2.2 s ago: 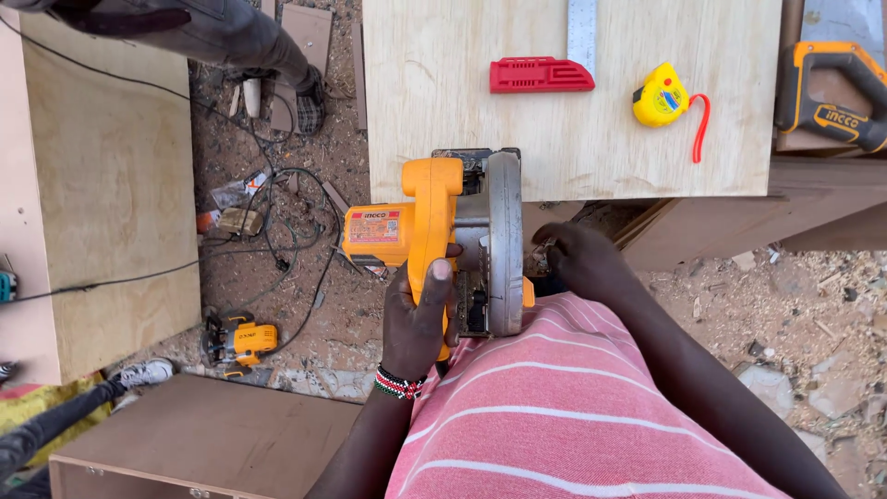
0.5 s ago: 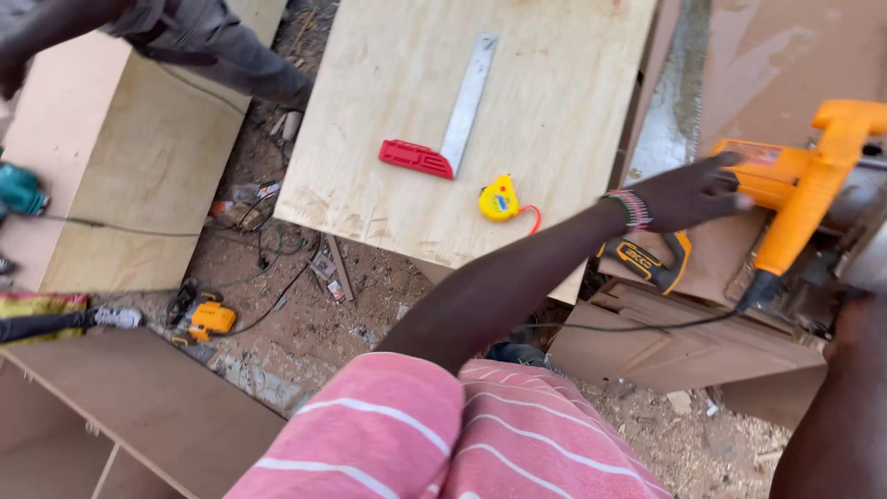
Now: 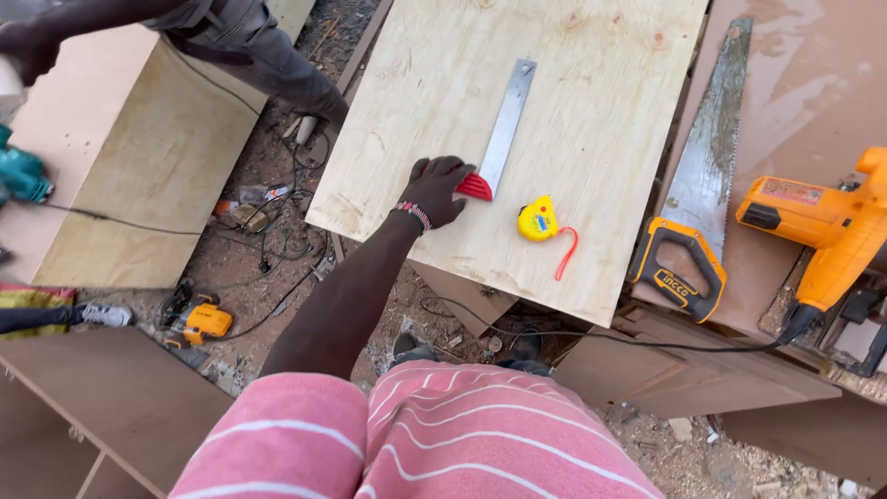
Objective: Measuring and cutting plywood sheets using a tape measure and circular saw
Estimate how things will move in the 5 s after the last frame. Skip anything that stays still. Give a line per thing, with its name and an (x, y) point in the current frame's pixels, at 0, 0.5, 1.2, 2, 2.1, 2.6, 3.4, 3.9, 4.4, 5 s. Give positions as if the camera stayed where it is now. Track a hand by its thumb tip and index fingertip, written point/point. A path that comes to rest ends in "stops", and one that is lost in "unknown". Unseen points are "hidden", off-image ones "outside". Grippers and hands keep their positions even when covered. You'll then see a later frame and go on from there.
try square with red handle: (493, 155) (403, 223) (400, 219) (409, 219) (409, 217) (408, 216) (403, 215) (407, 217) (407, 219) (405, 192)
thin metal marking nail: hidden (672, 452) (486, 273) (429, 242) (430, 242) (429, 242) (447, 168) (447, 185) (433, 283) (468, 270)
left hand: (465, 200)/(472, 167) (369, 261)/(384, 240) (375, 263)/(400, 232) (379, 262)/(403, 234) (378, 261)/(402, 233) (377, 261)/(401, 233) (371, 257)/(399, 231) (373, 260)/(400, 232) (375, 262)/(396, 237) (373, 233)/(389, 207)

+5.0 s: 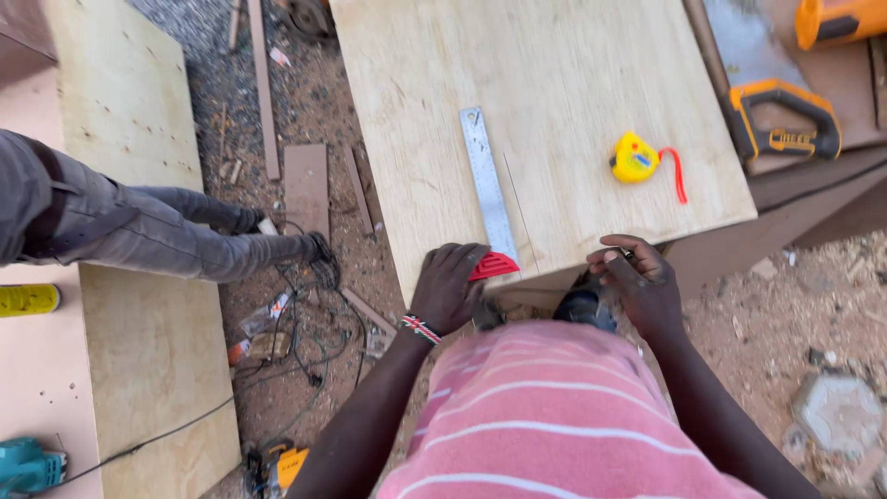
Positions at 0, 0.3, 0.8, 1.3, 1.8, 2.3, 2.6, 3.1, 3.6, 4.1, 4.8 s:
try square with red handle: (493, 222) (526, 162) (537, 84) (533, 101) stops
yellow tape measure: (633, 159) (633, 159) (630, 161) (577, 223) (578, 293) (639, 238) (655, 240) (663, 230) (656, 229) stops
thin metal marking nail: (619, 254) (685, 162) (663, 133) hidden hidden hidden (643, 208) (656, 197) (605, 222) (555, 246) (548, 256)
left hand: (487, 282)/(488, 246) (514, 220)/(524, 188) (527, 133)/(537, 99) (485, 242)/(475, 227) (533, 302)/(512, 295) (396, 282)/(384, 288) (399, 294)/(388, 297) (635, 284)/(615, 239) (609, 280)/(619, 237) (617, 278)/(612, 263) (616, 275)/(612, 268)
right hand: (614, 254)/(603, 240) (761, 149)/(685, 141) (609, 176)/(642, 143) (585, 236)/(572, 212) (591, 324)/(577, 300) (633, 264)/(627, 236) (646, 255)/(637, 231) (659, 246)/(649, 220) (637, 229)/(624, 211) (552, 249)/(538, 249) (540, 260)/(533, 253)

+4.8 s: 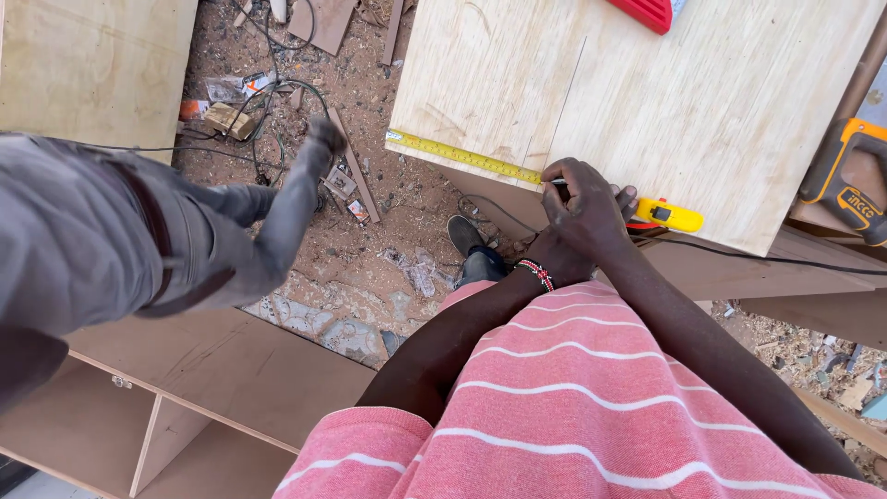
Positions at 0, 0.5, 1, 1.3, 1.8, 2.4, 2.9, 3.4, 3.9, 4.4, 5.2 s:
yellow tape measure: (669, 216) (671, 213) (674, 214) (674, 214) (676, 213) (675, 214) (677, 215) (623, 197) (286, 29) outside outside
left hand: (602, 240)/(603, 232) (603, 241)/(600, 237) (603, 241)/(599, 240) (604, 242)/(597, 242) (604, 242)/(595, 245) (604, 241)/(592, 248) (615, 234)/(646, 205) (594, 202)/(596, 180) (257, 7)/outside outside outside
right hand: (547, 181)/(544, 170) (548, 178)/(541, 171) (552, 177)/(546, 171) (553, 176)/(547, 169) (553, 175)/(547, 169) (551, 178)/(546, 173) (666, 204)/(663, 183) (602, 208)/(605, 175) (270, 41)/(277, 6) outside outside

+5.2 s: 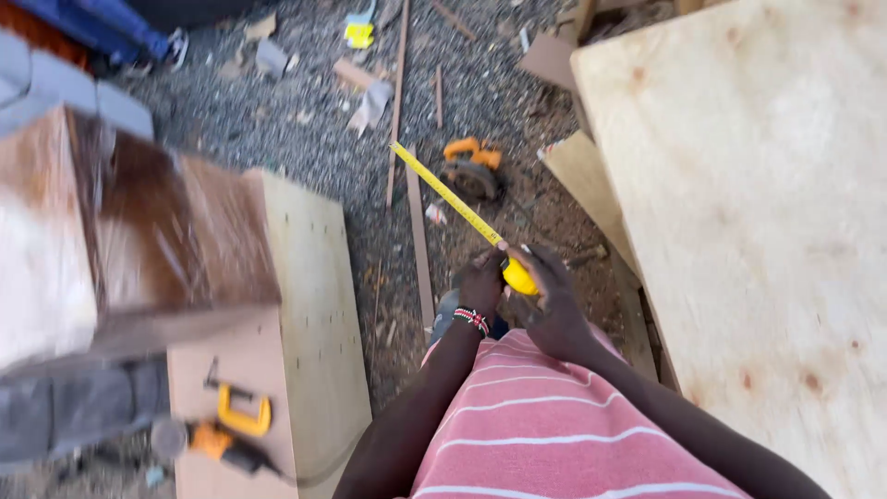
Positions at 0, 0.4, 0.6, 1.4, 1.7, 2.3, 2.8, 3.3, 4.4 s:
yellow tape measure: (520, 276) (490, 102) (511, 30) outside outside outside outside outside outside
thin metal marking nail: hidden hidden hidden hidden (680, 82) hidden hidden hidden outside
left hand: (505, 246)/(512, 252) (507, 84)/(509, 91) outside/(539, 16) outside outside outside (767, 0)/(766, 0) (769, 1)/(769, 3) (767, 10)/(770, 11)
right hand: (509, 287)/(511, 250) (488, 110)/(509, 71) (543, 10)/outside (781, 12)/(783, 21) (670, 77)/(669, 85) (584, 59)/(575, 69) (583, 48)/(574, 57) (572, 56)/(568, 63) outside

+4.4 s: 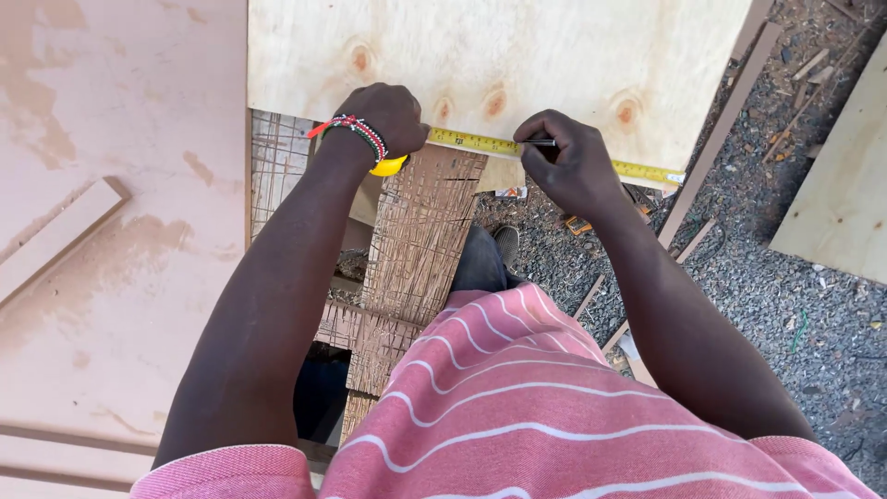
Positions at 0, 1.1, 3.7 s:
yellow tape measure: (388, 164) (396, 164) (598, 76)
left hand: (423, 131)/(407, 135) (426, 127)/(407, 124) (613, 54)/(628, 43)
right hand: (529, 150)/(519, 141) (520, 140)/(519, 137) (742, 255)/(729, 240)

